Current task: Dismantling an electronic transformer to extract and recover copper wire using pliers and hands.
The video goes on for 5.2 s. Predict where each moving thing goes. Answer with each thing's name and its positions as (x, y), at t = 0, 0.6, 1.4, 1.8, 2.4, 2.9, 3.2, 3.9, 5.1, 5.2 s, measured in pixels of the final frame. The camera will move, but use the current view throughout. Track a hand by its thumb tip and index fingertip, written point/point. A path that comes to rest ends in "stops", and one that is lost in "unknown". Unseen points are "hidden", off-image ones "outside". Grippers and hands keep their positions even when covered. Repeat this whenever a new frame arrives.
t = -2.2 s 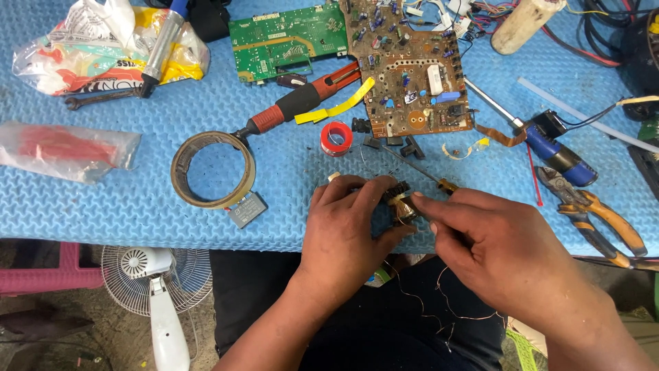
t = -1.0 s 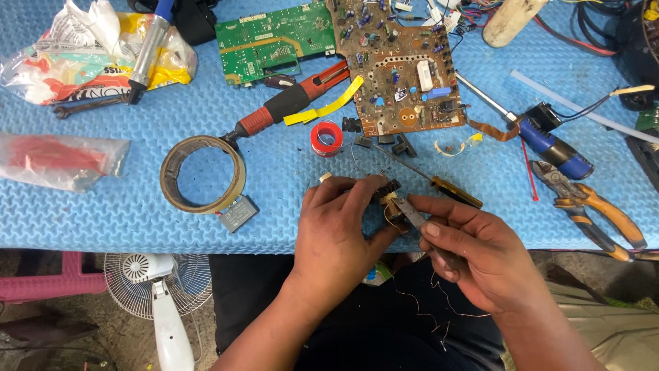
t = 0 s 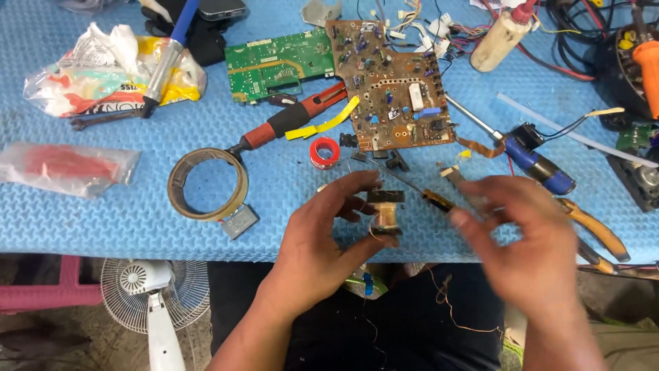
small transformer with copper windings: (385, 213) (419, 216) (388, 214) (373, 204) stops
small screwdriver with amber and black handle: (426, 194) (426, 194) (426, 194) (426, 194) (452, 219) (390, 217) (393, 211) (382, 204) stops
left hand: (392, 243)/(373, 177) (403, 245)/(395, 209) (386, 227)/(388, 201) (373, 216)/(370, 196) (369, 214)/(366, 192) (374, 211)/(363, 194) (375, 210)/(364, 196) (378, 209)/(362, 197) (377, 211)/(366, 202) (379, 212)/(366, 202)
right hand: (456, 213)/(464, 189) (410, 247)/(438, 194) (399, 243)/(427, 198) (467, 218)/(471, 202) (483, 239)/(481, 223) (433, 256)/(421, 221) (433, 254)/(415, 218) (423, 249)/(409, 210) (434, 239)/(408, 209) (435, 237)/(407, 209)

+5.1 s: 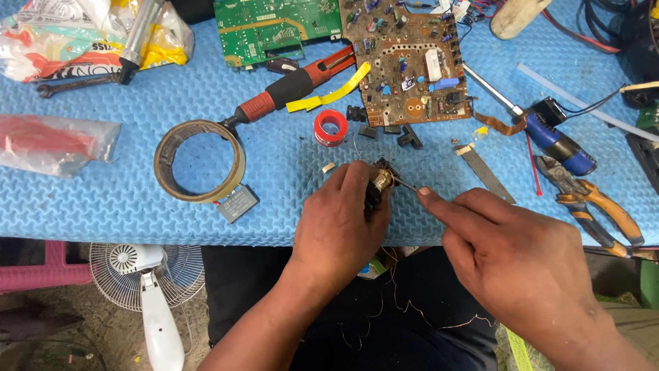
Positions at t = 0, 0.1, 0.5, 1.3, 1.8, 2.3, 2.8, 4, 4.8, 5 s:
small screwdriver with amber and black handle: (414, 189) (417, 189) (420, 194) (412, 189) (450, 173) (432, 173) (422, 181) hidden hidden hidden
left hand: (386, 194)/(374, 184) (388, 195)/(374, 184) (387, 193)/(373, 187) (388, 194)/(376, 183) (384, 200)/(374, 171) (383, 196)/(377, 170) (386, 195)/(378, 173) (386, 195)/(378, 171) (386, 198)/(382, 179) (385, 199)/(380, 185)
right hand: (450, 225)/(422, 193) (451, 223)/(421, 192) (443, 223)/(420, 195) (436, 224)/(422, 195) (435, 190)/(439, 150) (453, 199)/(426, 161) (435, 192)/(406, 162) (439, 193)/(396, 164) (426, 190)/(394, 162) (416, 172)/(387, 149)

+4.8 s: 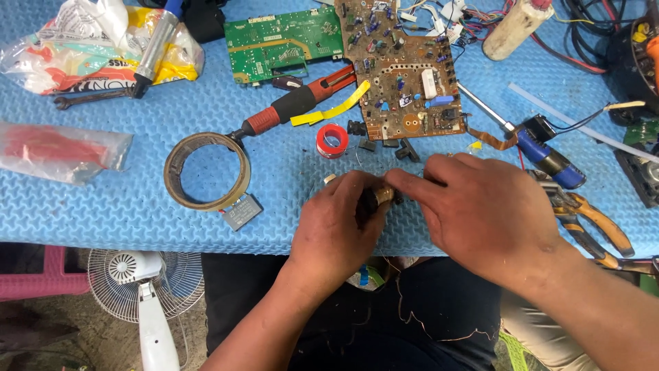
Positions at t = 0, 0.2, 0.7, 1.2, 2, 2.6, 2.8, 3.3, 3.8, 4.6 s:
small transformer with copper windings: (381, 196) (385, 195) (394, 206) (362, 175) (359, 166) (363, 169) (367, 168) (361, 167) (364, 166) (375, 168)
small screwdriver with amber and black handle: hidden hidden hidden (449, 157) (425, 175) (425, 188) (435, 195) (458, 202) (468, 187) (485, 159)
strip of cream insulating tape: hidden (382, 176) (391, 179) (385, 178) (374, 177) (378, 184) (384, 189) (418, 184) (408, 199) (408, 199)
left hand: (383, 208)/(379, 190) (382, 209)/(378, 195) (376, 212)/(385, 217) (366, 191)/(351, 165) (349, 175)/(355, 165) (362, 185)/(350, 174) (367, 188)/(354, 172) (358, 182)/(348, 173) (364, 186)/(351, 170) (385, 208)/(377, 174)
right hand: (421, 200)/(390, 174) (412, 183)/(384, 161) (422, 170)/(389, 160) (433, 164)/(410, 126) (380, 185)/(371, 157) (386, 198)/(390, 205) (392, 204)/(396, 213) (418, 200)/(425, 197) (433, 169)/(436, 126) (389, 189)/(384, 191)

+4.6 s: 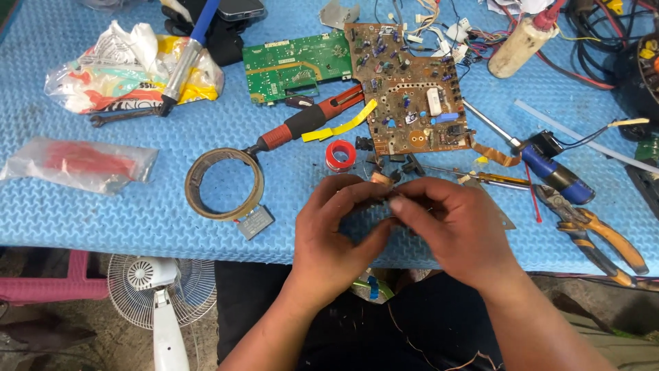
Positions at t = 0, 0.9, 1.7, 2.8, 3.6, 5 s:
small transformer with copper windings: (381, 183) (383, 191) (374, 193) (360, 189) (367, 186) (364, 205)
left hand: (390, 221)/(382, 188) (375, 204)/(358, 202) (357, 198)/(354, 189) (336, 187)/(363, 166) (354, 198)/(363, 166) (378, 210)/(375, 181)
right hand: (395, 203)/(390, 205) (422, 191)/(410, 182) (469, 180)/(427, 187) (485, 191)/(482, 192) (413, 204)/(416, 162) (389, 220)/(386, 199)

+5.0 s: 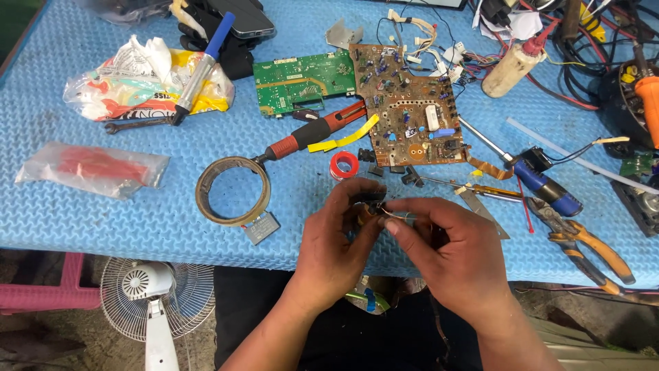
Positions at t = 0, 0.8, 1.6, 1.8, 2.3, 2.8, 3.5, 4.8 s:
small transformer with copper windings: (369, 212) (369, 209) (369, 197) (366, 198) (363, 195) (365, 196) (371, 199) (369, 193)
orange-handled cutting pliers: (570, 236) (570, 236) (570, 236) (570, 227) (590, 213) (488, 250) (429, 213) (417, 211)
left hand: (382, 218)/(379, 190) (379, 218)/(377, 178) (378, 210)/(373, 174) (371, 210)/(372, 167) (364, 205)/(375, 171) (365, 206)/(379, 171) (372, 213)/(384, 175) (370, 208)/(380, 171)
right hand: (392, 227)/(389, 207) (387, 226)/(385, 197) (556, 243)/(569, 210) (558, 241)/(571, 208) (593, 231)/(597, 202) (465, 270)/(455, 251) (458, 234)/(429, 187) (446, 223)/(410, 181)

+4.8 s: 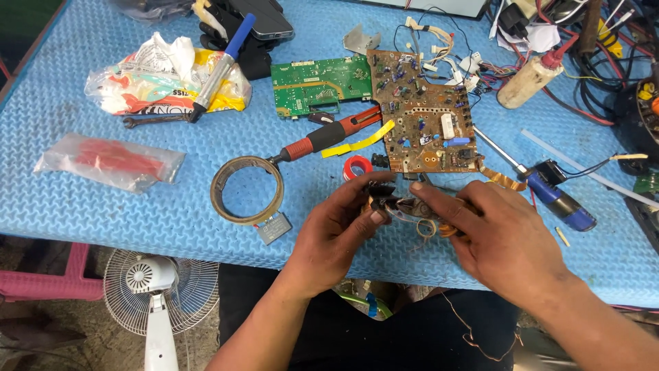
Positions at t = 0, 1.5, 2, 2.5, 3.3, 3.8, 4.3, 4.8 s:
orange-handled cutting pliers: (432, 216) (449, 204) (433, 211) (434, 214) (432, 212) (426, 205) (425, 205) (461, 206)
right hand: (453, 232)/(419, 188) (458, 227)/(440, 176) (451, 232)/(423, 185) (458, 229)/(422, 188) (454, 218)/(424, 186) (455, 209)/(423, 183) (452, 207)/(424, 180) (464, 206)/(453, 172)

